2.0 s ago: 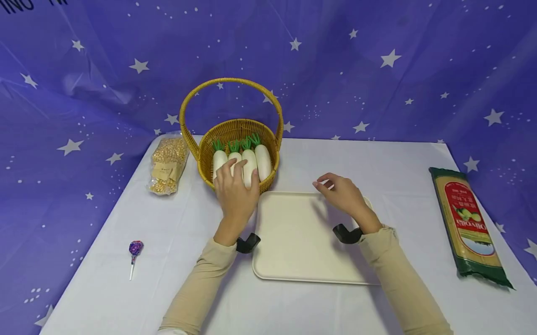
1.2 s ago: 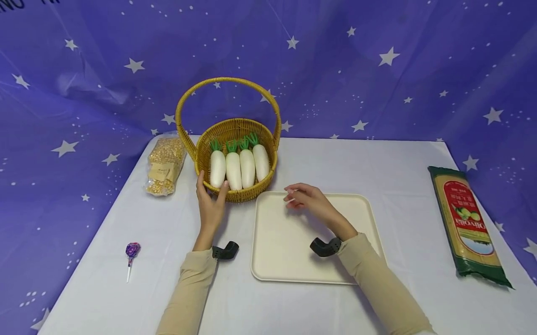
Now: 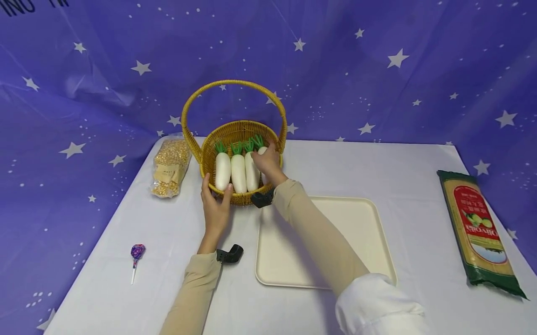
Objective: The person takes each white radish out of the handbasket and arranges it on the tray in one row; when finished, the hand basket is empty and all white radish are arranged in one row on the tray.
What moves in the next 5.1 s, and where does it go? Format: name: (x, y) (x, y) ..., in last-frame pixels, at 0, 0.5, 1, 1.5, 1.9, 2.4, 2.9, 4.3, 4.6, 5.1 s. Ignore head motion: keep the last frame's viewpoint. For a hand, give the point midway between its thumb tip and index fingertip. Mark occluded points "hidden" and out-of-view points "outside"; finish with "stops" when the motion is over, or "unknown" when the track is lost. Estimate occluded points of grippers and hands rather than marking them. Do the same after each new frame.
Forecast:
white radish with green top: (264, 161) (264, 161) (262, 161) (260, 160) (258, 159) (257, 158) (273, 203) (268, 243) stops
right hand: (261, 145) (265, 154) (263, 153) (256, 154) (256, 151) (258, 152) (272, 205) (264, 244) (265, 241) (276, 229)

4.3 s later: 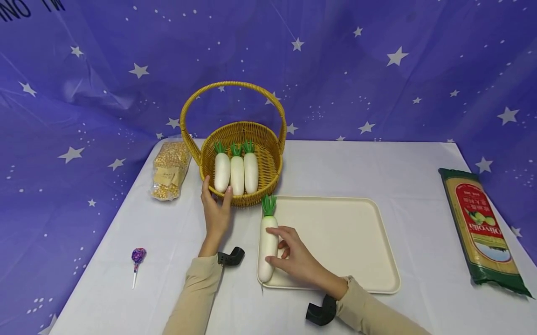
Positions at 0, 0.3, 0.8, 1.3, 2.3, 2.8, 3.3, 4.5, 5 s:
white radish with green top: (251, 170) (251, 170) (251, 170) (251, 170) (251, 170) (249, 170) (248, 170) (262, 176) (302, 236)
right hand: (265, 246) (266, 243) (277, 230) (279, 197) (247, 151) (247, 162) (241, 164) (262, 174) (301, 236)

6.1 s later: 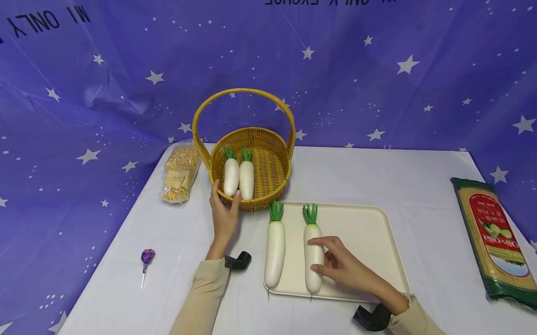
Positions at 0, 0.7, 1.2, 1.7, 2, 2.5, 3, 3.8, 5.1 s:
right hand: (310, 257) (311, 255) (311, 254) (320, 235) (321, 209) (282, 154) (257, 151) (246, 170) (239, 165)

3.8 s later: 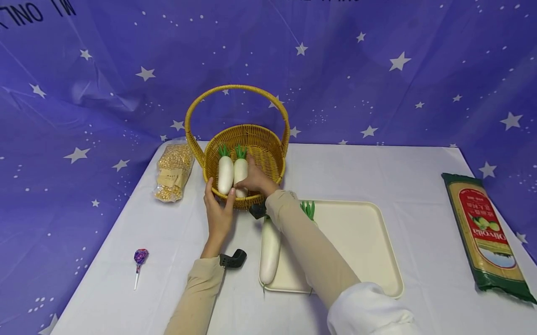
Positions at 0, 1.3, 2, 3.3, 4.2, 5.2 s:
white radish with green top: (241, 174) (237, 169) (259, 167) (351, 249) (349, 252) (345, 253)
right hand: (240, 168) (234, 163) (260, 161) (351, 253) (348, 252) (342, 246)

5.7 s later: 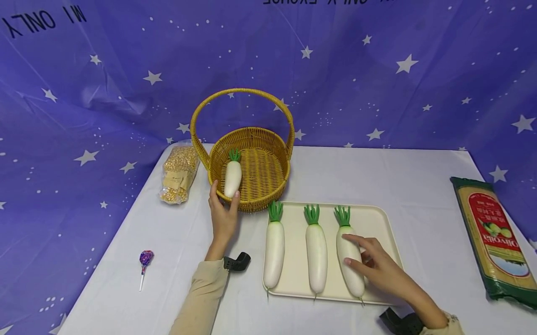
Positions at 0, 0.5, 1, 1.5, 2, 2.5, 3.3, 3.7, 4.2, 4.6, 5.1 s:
white radish with green top: (232, 177) (232, 177) (232, 177) (232, 177) (232, 177) (232, 176) (235, 171) (237, 163) (268, 175) (351, 221) (392, 253)
right hand: (345, 250) (341, 216) (276, 169) (250, 149) (242, 162) (237, 174) (230, 168) (234, 159) (271, 177) (355, 221) (392, 254)

